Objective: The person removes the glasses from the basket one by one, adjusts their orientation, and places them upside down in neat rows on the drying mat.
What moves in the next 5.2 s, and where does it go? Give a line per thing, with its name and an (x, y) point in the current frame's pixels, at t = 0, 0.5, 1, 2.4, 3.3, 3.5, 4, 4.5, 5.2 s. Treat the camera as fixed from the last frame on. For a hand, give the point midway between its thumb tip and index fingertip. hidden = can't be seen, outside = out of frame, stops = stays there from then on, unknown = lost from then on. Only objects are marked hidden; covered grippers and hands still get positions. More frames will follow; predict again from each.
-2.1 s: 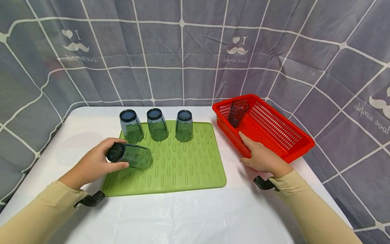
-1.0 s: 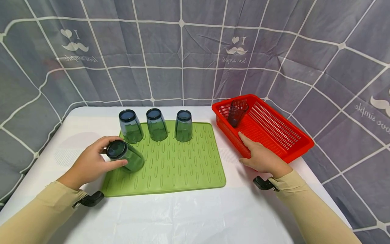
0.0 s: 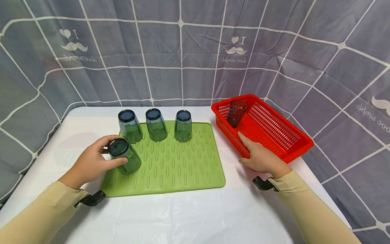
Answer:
left hand: (123, 150) (125, 148) (126, 148) (126, 149) (125, 148) (125, 147) (124, 141) (133, 137) (166, 141)

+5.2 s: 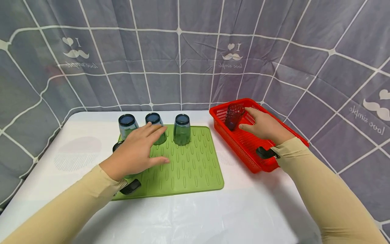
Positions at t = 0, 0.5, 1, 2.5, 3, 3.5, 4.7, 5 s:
blue-green tinted glass: (233, 118) (233, 118) (233, 117) (237, 112) (239, 108) (228, 114) (200, 138) (195, 142)
right hand: (241, 117) (236, 108) (234, 111) (238, 106) (239, 103) (229, 109) (203, 133) (199, 137)

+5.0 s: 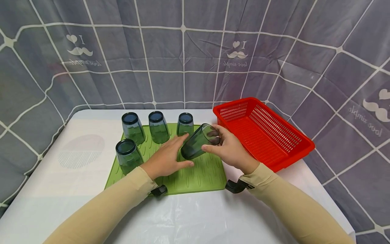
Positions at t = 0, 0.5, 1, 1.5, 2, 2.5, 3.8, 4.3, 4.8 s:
blue-green tinted glass: (199, 142) (198, 143) (197, 144) (196, 143) (196, 142) (195, 141) (184, 141) (182, 142) (181, 142)
left hand: (189, 149) (190, 150) (191, 150) (190, 149) (189, 147) (185, 146) (175, 146) (173, 147) (172, 146)
right hand: (203, 136) (203, 137) (204, 138) (205, 138) (206, 136) (217, 131) (237, 145) stops

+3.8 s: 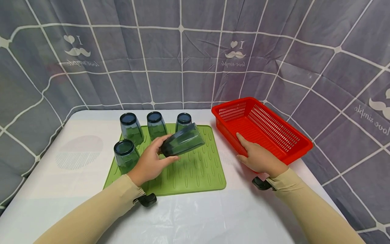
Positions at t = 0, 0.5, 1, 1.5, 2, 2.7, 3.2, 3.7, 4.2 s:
blue-green tinted glass: (183, 141) (180, 142) (180, 142) (179, 143) (176, 147) (174, 151) (175, 157) (176, 157) (178, 157)
left hand: (174, 146) (172, 147) (171, 147) (169, 147) (167, 148) (169, 150) (171, 155) (174, 154) (175, 152)

